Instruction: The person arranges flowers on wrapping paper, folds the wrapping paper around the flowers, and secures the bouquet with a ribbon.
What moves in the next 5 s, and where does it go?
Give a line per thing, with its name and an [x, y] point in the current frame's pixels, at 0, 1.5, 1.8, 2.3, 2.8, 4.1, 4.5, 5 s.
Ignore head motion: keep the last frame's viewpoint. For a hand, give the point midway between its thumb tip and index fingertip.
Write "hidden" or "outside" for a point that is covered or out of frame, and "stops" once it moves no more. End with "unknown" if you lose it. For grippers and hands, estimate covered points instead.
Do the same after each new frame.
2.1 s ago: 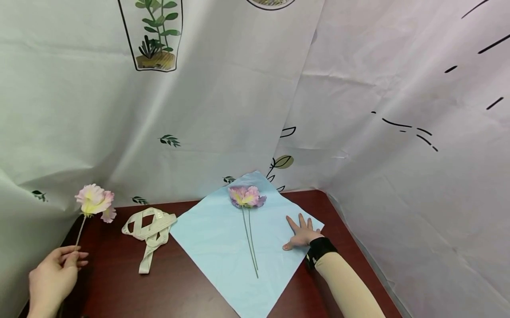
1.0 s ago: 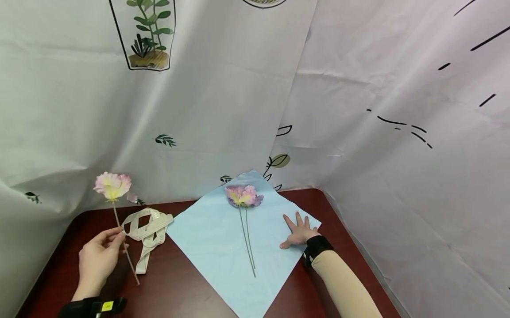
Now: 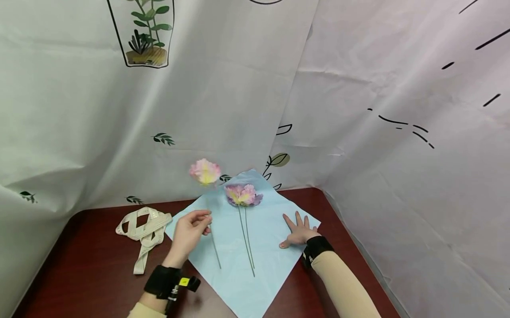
pink and yellow flower: [206, 174] [255, 182] [255, 185] [255, 192] [248, 192] [253, 192] stops
left hand: [211, 217] [254, 219] [254, 221] [252, 223] [250, 222] stops

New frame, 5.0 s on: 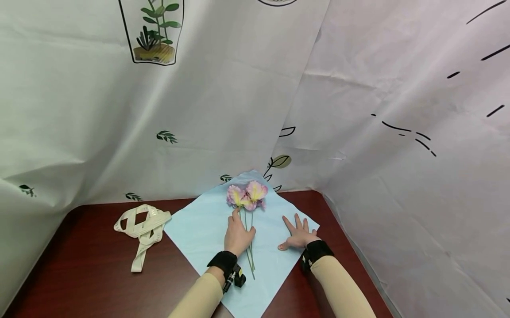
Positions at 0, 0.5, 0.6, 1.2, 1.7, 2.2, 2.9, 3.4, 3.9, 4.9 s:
pink and yellow flower: [256, 193] [257, 195] [257, 195] [257, 195] [257, 195] [257, 195] [257, 195] [256, 202] [253, 198] [247, 198]
blue and pink wrapping paper: [242, 243] [242, 243] [242, 243] [242, 243] [242, 243] [244, 244] [244, 247] [243, 245] [242, 247] [238, 254]
left hand: [247, 220] [248, 221] [248, 223] [236, 297] [234, 295] [236, 288] [229, 295] [225, 291] [217, 286] [213, 272]
right hand: [284, 234] [284, 234] [284, 234] [283, 235] [280, 250] [279, 278] [287, 281] [292, 282] [295, 282] [293, 276]

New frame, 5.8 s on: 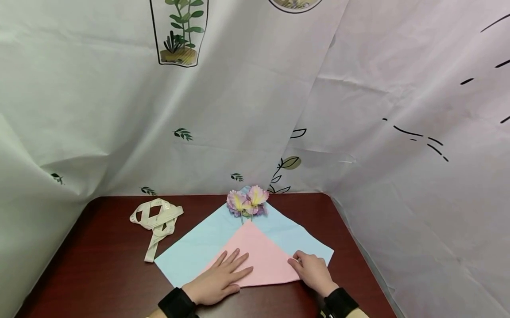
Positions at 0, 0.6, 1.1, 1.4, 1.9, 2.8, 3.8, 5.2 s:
pink and yellow flower: [257, 197] [257, 197] [257, 197] [257, 197] [257, 197] [257, 197] [246, 194] [240, 193]
blue and pink wrapping paper: [247, 248] [246, 248] [247, 248] [247, 249] [246, 249] [246, 249] [242, 248] [256, 237]
left hand: [248, 281] [247, 281] [248, 282] [247, 282] [247, 282] [224, 281] [208, 293] [238, 252]
right hand: [293, 267] [294, 268] [288, 260] [246, 285] [246, 291] [294, 272] [294, 258] [249, 285]

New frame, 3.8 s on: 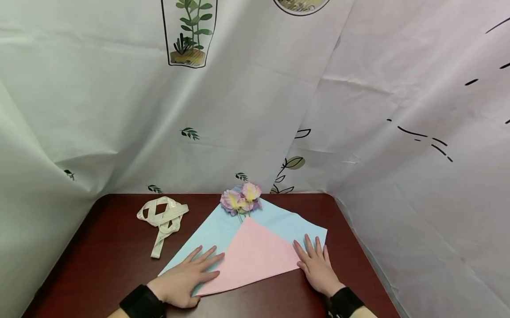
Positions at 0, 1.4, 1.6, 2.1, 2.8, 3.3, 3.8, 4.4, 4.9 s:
blue and pink wrapping paper: [246, 246] [260, 235] [260, 235] [260, 234] [259, 234] [258, 231] stops
left hand: [213, 289] [243, 249] [239, 251] [243, 245] [247, 249] [250, 247] [256, 246] [260, 248] [260, 250]
right hand: [298, 257] [253, 282] [249, 279] [246, 280] [250, 280] [253, 282] [258, 275] [260, 270] [258, 276]

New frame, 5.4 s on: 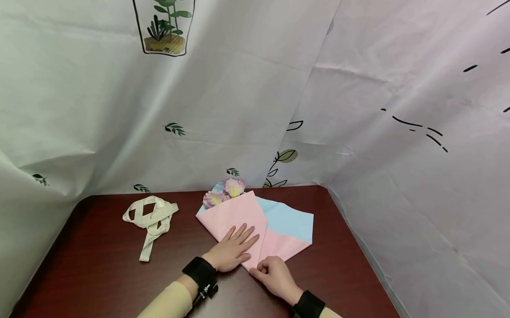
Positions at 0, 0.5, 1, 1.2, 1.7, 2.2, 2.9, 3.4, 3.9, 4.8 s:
blue and pink wrapping paper: [253, 228] [254, 228] [254, 229] [254, 228] [254, 229] [254, 229] [258, 235] [258, 236] [259, 237] [263, 238]
right hand: [253, 279] [253, 280] [254, 282] [255, 280] [255, 282] [256, 281] [255, 287] [247, 288] [245, 294] [261, 276]

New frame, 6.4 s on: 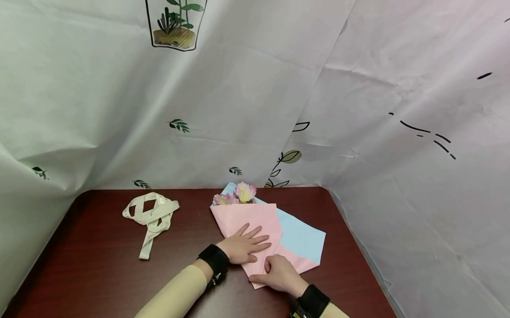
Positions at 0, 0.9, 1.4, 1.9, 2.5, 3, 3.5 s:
left hand: [265, 254] [265, 256] [262, 255] [253, 256] [235, 234] [256, 249] [257, 254]
right hand: [261, 281] [247, 290] [246, 295] [249, 299] [250, 298] [251, 297] [255, 291]

